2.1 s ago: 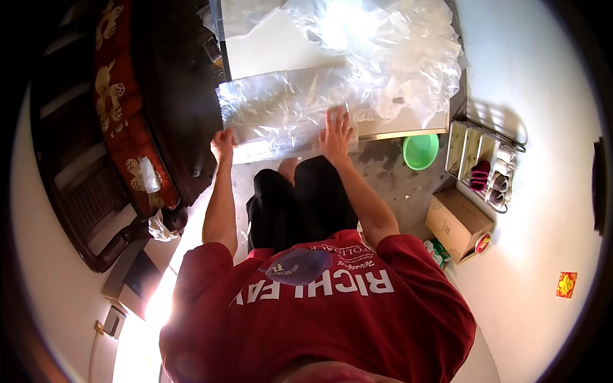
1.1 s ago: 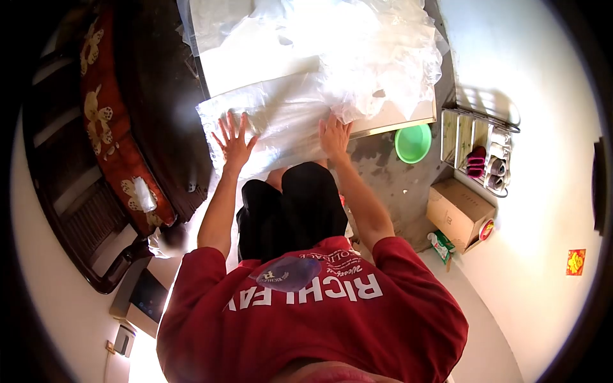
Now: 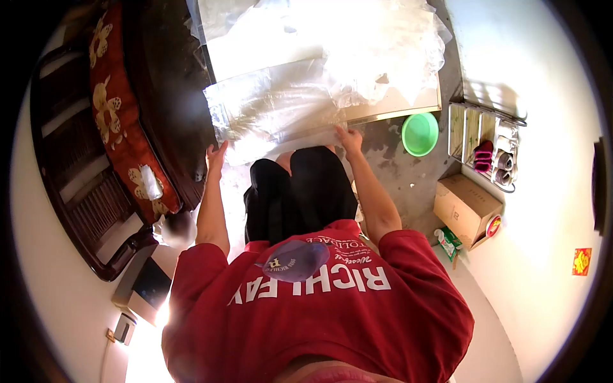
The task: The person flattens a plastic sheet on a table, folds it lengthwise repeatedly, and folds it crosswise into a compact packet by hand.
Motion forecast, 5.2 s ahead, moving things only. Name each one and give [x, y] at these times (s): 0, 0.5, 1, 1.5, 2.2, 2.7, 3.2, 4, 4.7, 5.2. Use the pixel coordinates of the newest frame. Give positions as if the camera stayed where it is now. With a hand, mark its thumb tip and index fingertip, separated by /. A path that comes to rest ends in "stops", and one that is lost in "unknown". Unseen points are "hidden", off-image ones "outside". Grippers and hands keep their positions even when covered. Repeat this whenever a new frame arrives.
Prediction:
clear plastic sheet: [276, 110] [272, 107] [270, 101] [272, 99] [270, 100] [269, 101] [269, 100] [268, 97] [272, 102] [328, 89]
left hand: [226, 143]/[210, 145] [229, 137]/[228, 140] [223, 133]/[221, 141] [225, 135]/[226, 141] [224, 137]/[227, 149] [229, 148]/[230, 154] [231, 126]/[219, 117] unknown
right hand: [337, 125]/[343, 130] [337, 122]/[341, 126] [333, 117]/[338, 121] [338, 113]/[340, 121] [340, 111]/[340, 119] [338, 120]/[337, 122] [321, 123]/[325, 113] [307, 83]/[315, 63] unknown

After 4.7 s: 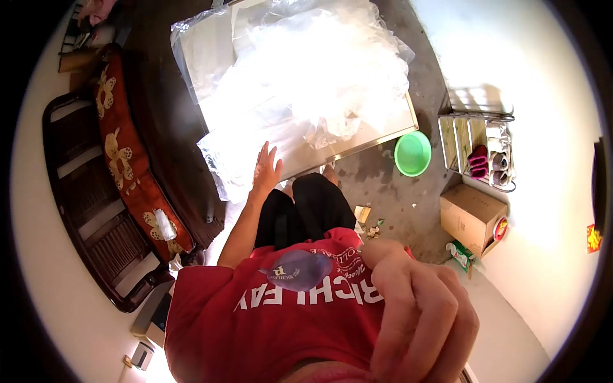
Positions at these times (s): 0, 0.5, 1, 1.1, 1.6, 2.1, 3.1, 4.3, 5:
clear plastic sheet: [254, 153] [290, 139] stops
clear plastic sheet: hidden hidden hidden [311, 93] [323, 105] [307, 133] [241, 163] [252, 162] [266, 163]
left hand: [280, 160]/[274, 146] [312, 125]/[307, 118] [305, 112]/[294, 96] [303, 115]/[295, 106] [322, 113]/[320, 118] [261, 139]/[267, 137] [199, 191]/[207, 179] [226, 201]/[229, 197] [229, 200]/[234, 199]
right hand: [445, 366]/outside [546, 275]/[539, 280] [499, 145]/[470, 163] [403, 107]/[383, 117] [347, 116]/[343, 108] [352, 107]/[349, 109] [267, 150]/[261, 152] [289, 159]/[286, 166] [318, 153]/[318, 157]

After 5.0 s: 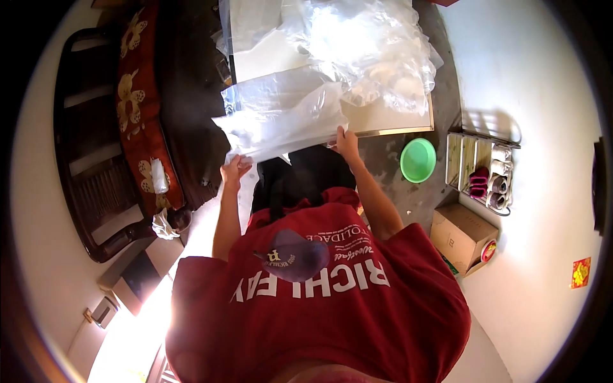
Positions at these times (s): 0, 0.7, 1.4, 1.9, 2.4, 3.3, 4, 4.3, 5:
clear plastic sheet: [284, 126] [278, 130] [281, 113] [277, 117] [282, 114] [283, 111] [282, 105] [278, 104] [280, 110]
left hand: [238, 155]/[242, 156] [215, 146]/[217, 142] [225, 140]/[226, 135] [232, 156]/[232, 155] [233, 148]/[234, 148] [238, 153]/[235, 155] [275, 128]/[269, 108] [267, 117]/[254, 100] [237, 136]/[240, 150]
right hand: [337, 129]/[336, 133] [342, 118]/[335, 122] [336, 120]/[332, 123] [334, 135]/[331, 138] [338, 134]/[338, 137] [340, 123]/[341, 129] [314, 102]/[321, 85] [299, 106]/[301, 88] [313, 126]/[314, 109]

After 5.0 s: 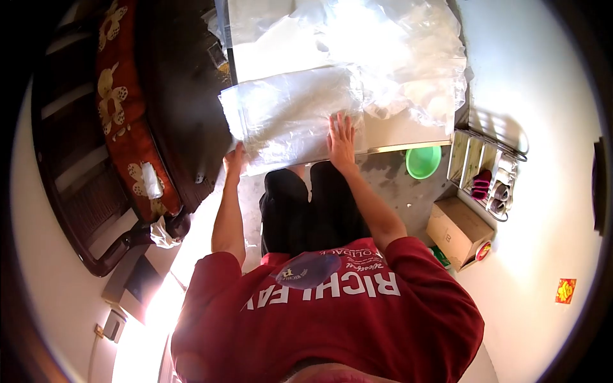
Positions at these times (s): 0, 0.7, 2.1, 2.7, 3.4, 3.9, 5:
clear plastic sheet: [292, 117] [294, 116] [307, 116] [301, 112] stops
clear plastic sheet: hidden hidden hidden hidden [411, 88] [431, 100] [347, 157]
left hand: [239, 142]/[243, 156] [250, 138]/[236, 128] [316, 122]/[307, 102] [364, 120]/[360, 111] [398, 73]/[373, 66] [424, 113]/[414, 101] [311, 144]/[308, 142]
right hand: [329, 136]/[332, 117] [332, 135]/[334, 115] [356, 119]/[358, 106] [418, 120]/[418, 117] [429, 103]/[436, 97] [441, 120]/[445, 109] [362, 138]/[366, 134]

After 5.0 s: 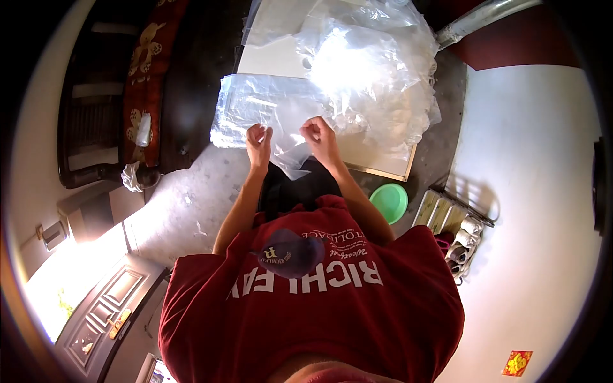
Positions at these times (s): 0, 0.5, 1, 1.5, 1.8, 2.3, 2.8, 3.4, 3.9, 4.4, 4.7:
clear plastic sheet: [289, 146] [270, 146] [265, 135] [232, 111] [246, 119] [265, 117] [267, 116] stops
left hand: [266, 128]/[266, 128] [264, 132]/[259, 122] [255, 145]/[257, 132] [198, 132]/[206, 124] [216, 134]/[223, 132] [228, 124]/[234, 123] [224, 134]/[227, 134] [216, 132]/[215, 137] [216, 130]/[215, 134] [236, 129]/[231, 114] [253, 129]/[253, 111]
right hand: [303, 129]/[307, 127] [231, 171]/[224, 161] [227, 175]/[221, 169] [233, 163]/[221, 151] [259, 149]/[257, 142] [297, 148]/[297, 146] [307, 140]/[309, 139] [307, 146]/[309, 144] [307, 146]/[309, 143] [289, 137]/[296, 126] [299, 135]/[309, 120]

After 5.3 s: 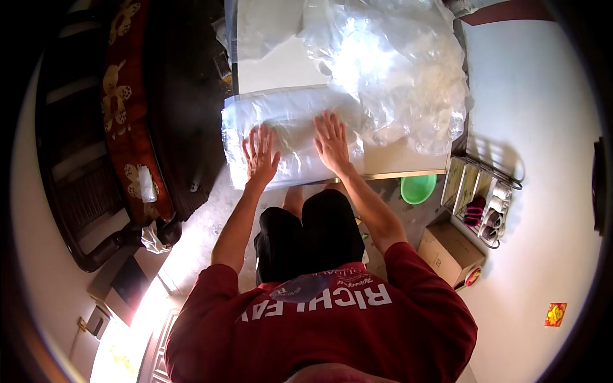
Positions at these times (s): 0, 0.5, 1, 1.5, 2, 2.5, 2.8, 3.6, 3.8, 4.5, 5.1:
left hand: [277, 153]/[272, 130] [236, 143]/[219, 139] [232, 136]/[233, 142] [231, 132]/[230, 141] [230, 129]/[228, 137] [230, 133]/[228, 141] [228, 135]/[228, 143] [226, 134]/[225, 144] [223, 136]/[223, 145] [229, 133]/[230, 139] [228, 126]/[225, 132]
right hand: [317, 137]/[318, 118] [277, 110]/[276, 90] [268, 111]/[273, 104] [270, 106]/[276, 105] [257, 114]/[268, 109] [243, 122]/[250, 114] [242, 122]/[245, 119] [251, 131]/[248, 107] [264, 125]/[262, 104] [338, 100]/[335, 101] [340, 95]/[336, 88]

